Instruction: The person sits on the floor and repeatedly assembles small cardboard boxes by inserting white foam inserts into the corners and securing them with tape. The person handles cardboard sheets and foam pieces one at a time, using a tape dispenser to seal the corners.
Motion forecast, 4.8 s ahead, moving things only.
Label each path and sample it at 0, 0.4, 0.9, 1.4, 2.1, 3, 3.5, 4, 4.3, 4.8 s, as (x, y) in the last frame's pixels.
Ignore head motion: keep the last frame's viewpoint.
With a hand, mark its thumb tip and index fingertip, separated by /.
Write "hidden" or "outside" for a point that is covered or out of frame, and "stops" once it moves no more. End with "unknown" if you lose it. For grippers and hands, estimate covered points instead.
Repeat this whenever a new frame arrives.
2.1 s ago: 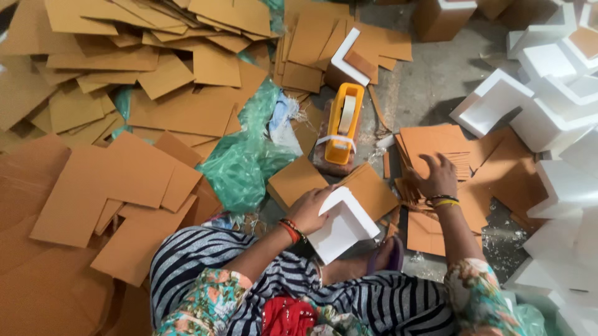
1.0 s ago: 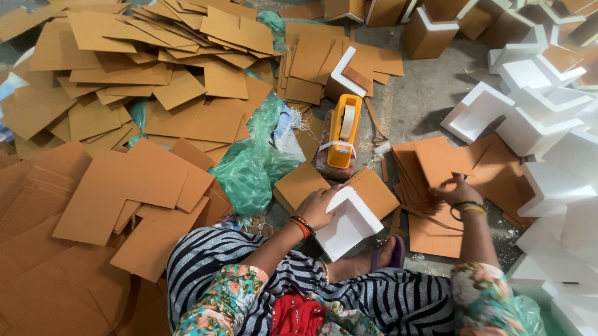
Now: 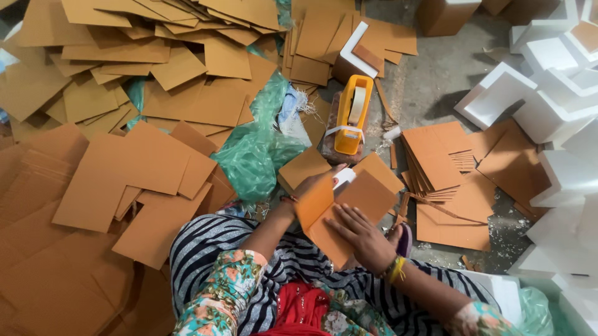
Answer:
white foam corner insert: (344, 177) (357, 195) (342, 191) (333, 173) (335, 170) (351, 199) (330, 156) (340, 174) (336, 170) (344, 171)
orange L-shaped cardboard sheet: (344, 213) (349, 212) (336, 215) (325, 203) (328, 200) (341, 218) (328, 185) (333, 201) (338, 202) (338, 201)
tan L-shaped cardboard sheet: (372, 170) (372, 170) (371, 176) (339, 163) (324, 156) (349, 180) (353, 150) hidden hidden hidden
left hand: (339, 182)/(346, 164) (336, 197)/(339, 169) (318, 195)/(326, 165) (333, 178)/(316, 140) (334, 172)/(328, 160) (329, 192)/(348, 183) (291, 158)/(298, 157) (332, 181)/(341, 165) (332, 177)/(340, 163) (332, 179)/(343, 160)
right hand: (359, 241)/(330, 217) (318, 256)/(327, 226) (397, 172)/(398, 170) (344, 170)/(346, 172) (346, 185)/(345, 197) (362, 186)/(356, 183) (346, 177)/(354, 156) (356, 143)/(356, 139) (345, 153)/(349, 165) (345, 184)/(357, 172)

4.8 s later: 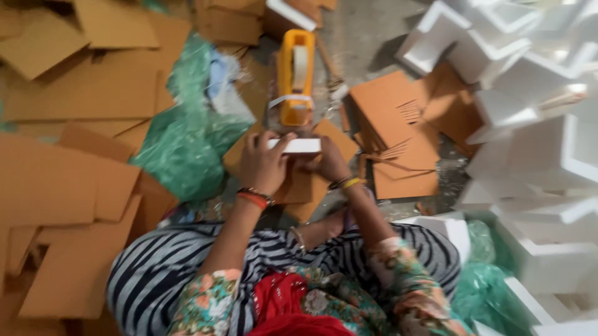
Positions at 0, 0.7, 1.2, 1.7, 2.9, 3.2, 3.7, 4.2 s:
white foam corner insert: (295, 146) (322, 175) (284, 141) (300, 146) (319, 175) (346, 142) (282, 160) (279, 149)
orange L-shaped cardboard sheet: (295, 179) (304, 197) (288, 175) (292, 181) (302, 197) (328, 181) hidden hidden
tan L-shaped cardboard sheet: hidden (312, 154) hidden hidden (302, 157) (305, 167) (311, 184) (307, 174)
left hand: (284, 158)/(293, 136) (302, 178)/(321, 171) (287, 145)/(280, 130) (296, 150)/(294, 136) (300, 171)/(312, 161) (299, 164)/(281, 134) (294, 157)/(286, 142) (289, 149)/(285, 138)
right hand: (298, 159)/(308, 142) (329, 150)/(322, 147) (311, 154)/(314, 133) (308, 90)/(313, 96) (324, 161)/(314, 153) (358, 145)/(343, 134) (306, 107)/(310, 103) (307, 118)/(307, 122)

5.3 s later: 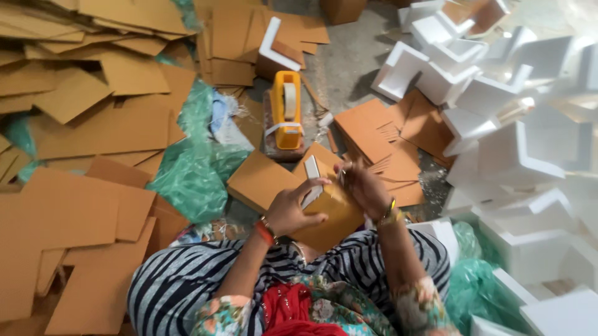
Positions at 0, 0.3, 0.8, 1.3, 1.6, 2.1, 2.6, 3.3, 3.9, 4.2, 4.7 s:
white foam corner insert: (312, 179) (345, 224) hidden hidden hidden hidden hidden hidden hidden hidden hidden
tan L-shaped cardboard sheet: (331, 217) (361, 259) hidden hidden hidden hidden hidden hidden hidden hidden hidden
white foam corner insert: (514, 159) (514, 159) (514, 159) (531, 157) (490, 160) (314, 188) (302, 210) (301, 204) (295, 234) (294, 182) (311, 188)
orange L-shaped cardboard sheet: (365, 128) (365, 128) (365, 128) (365, 128) (365, 128) (365, 128) (365, 128) (366, 130) (308, 183) (301, 215) (311, 209)
tan L-shaped cardboard sheet: (271, 182) (271, 182) (271, 182) (271, 182) (271, 182) (271, 182) (280, 185) (323, 168) stops
left hand: (325, 220)/(325, 182) (347, 284)/(366, 236) (292, 190)/(292, 188) (292, 203)/(291, 199) (303, 209)/(300, 206) (267, 193)/(252, 176) (270, 183)/(245, 160) (288, 201)/(284, 169) (288, 191)/(284, 182) (290, 190)/(291, 175) (297, 199)/(290, 170)
right hand: (346, 171)/(334, 167) (358, 214)/(351, 193) (521, 102)/(519, 98) (527, 134)/(536, 115) (488, 162)/(489, 150) (340, 170)/(346, 158) (310, 191)/(316, 176) (363, 165)/(377, 142) (305, 218)/(294, 190) (312, 247)/(294, 223) (300, 253)/(291, 224)

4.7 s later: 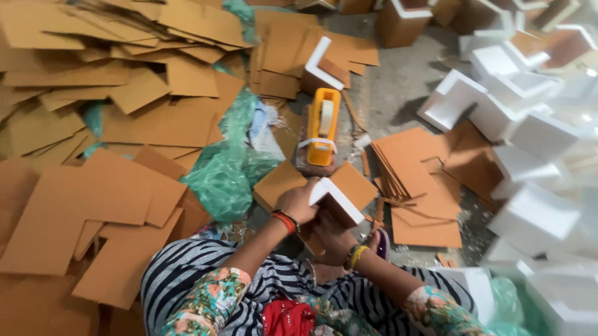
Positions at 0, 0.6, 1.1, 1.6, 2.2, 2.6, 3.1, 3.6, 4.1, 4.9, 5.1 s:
white foam corner insert: (336, 199) (324, 192) (312, 170) (314, 172) (317, 170) (315, 172) (329, 206) (299, 171) (312, 170) (318, 168) (319, 170)
orange L-shaped cardboard sheet: (332, 218) (322, 218) (312, 200) (306, 201) (309, 197) (304, 201) (317, 223) (297, 198) (297, 197) (304, 196) (305, 198)
tan L-shaped cardboard sheet: (349, 182) (345, 176) (309, 159) hidden hidden hidden (328, 187) hidden hidden hidden hidden
left hand: (321, 207)/(318, 178) (306, 202)/(305, 172) (307, 188)/(286, 157) (312, 176)/(307, 164) (302, 181)/(308, 161) (297, 179)/(311, 165) (299, 192)/(320, 185) (288, 171)/(285, 155) (309, 177)/(311, 162) (314, 175)/(314, 162) (315, 175)/(315, 161)
right hand: (314, 261)/(310, 230) (360, 181)/(360, 182) (329, 167)/(328, 172) (328, 135)/(334, 143) (323, 187)/(334, 164) (331, 163)/(331, 163) (349, 185)/(344, 183) (330, 188)/(332, 169) (337, 131)/(331, 135) (344, 200)/(337, 205) (334, 199)/(329, 209)

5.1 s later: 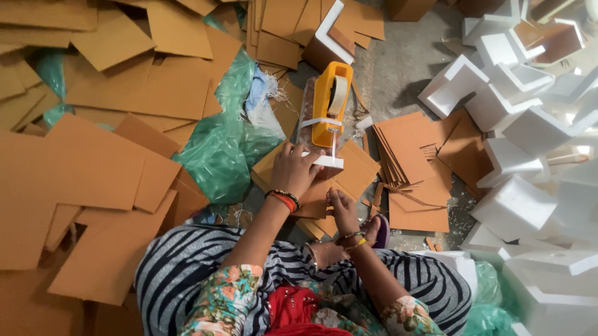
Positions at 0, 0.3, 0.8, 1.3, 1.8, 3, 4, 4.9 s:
white foam corner insert: (325, 161) (325, 160) (325, 163) (334, 189) (319, 166) (322, 167) (299, 182) (305, 165)
orange L-shaped cardboard sheet: (316, 194) (315, 193) (316, 196) (319, 209) (307, 200) (310, 202) hidden hidden
tan L-shaped cardboard sheet: hidden hidden hidden (329, 170) hidden hidden (324, 197) (320, 193)
left hand: (320, 167)/(321, 151) (322, 169)/(323, 151) (316, 172)/(324, 154) (319, 184)/(335, 175) (317, 171)/(319, 151) (308, 179)/(320, 158) (308, 175)/(292, 142) (316, 166)/(310, 152)
right hand: (333, 189)/(326, 199) (327, 175)/(336, 178) (330, 141)/(325, 143) (344, 168)/(332, 166) (322, 180)/(325, 158) (328, 147)/(317, 149) (342, 186)/(339, 168) (320, 169)/(334, 155)

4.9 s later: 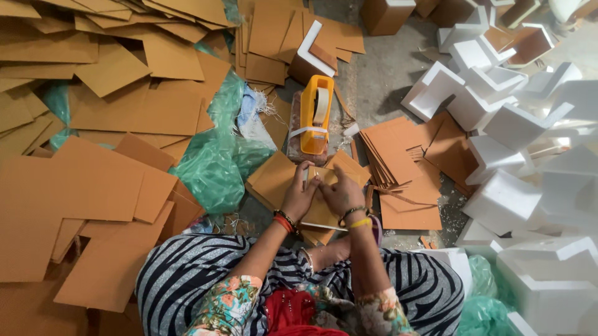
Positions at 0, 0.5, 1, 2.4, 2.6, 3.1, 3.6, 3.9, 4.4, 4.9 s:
white foam corner insert: (306, 177) (309, 173) (353, 204) hidden hidden hidden hidden hidden hidden hidden
tan L-shaped cardboard sheet: (322, 203) (331, 199) (367, 239) hidden hidden hidden hidden hidden hidden hidden
white foam corner insert: (502, 203) (502, 203) (502, 203) (488, 200) (479, 203) (339, 202) (319, 210) (319, 209) (329, 209) (311, 220)
orange L-shaped cardboard sheet: (392, 146) (392, 146) (392, 146) (392, 146) (392, 146) (392, 146) (392, 146) (392, 146) (398, 138) (327, 168)
left hand: (317, 177)/(311, 165) (328, 184)/(314, 162) (358, 253)/(378, 205) (293, 229)/(296, 215) (301, 216)/(303, 206) (281, 189)/(271, 172) (279, 184)/(265, 168) (280, 173)/(264, 167) (314, 208)/(317, 175) (302, 203)/(305, 172)
right hand: (320, 180)/(333, 166) (320, 147)/(321, 153) (366, 208)/(364, 179) (497, 202)/(504, 200) (501, 196)/(499, 189) (351, 185)/(360, 171) (334, 197)/(340, 175) (332, 196)/(336, 172) (379, 167)/(387, 150) (382, 206)/(370, 170)

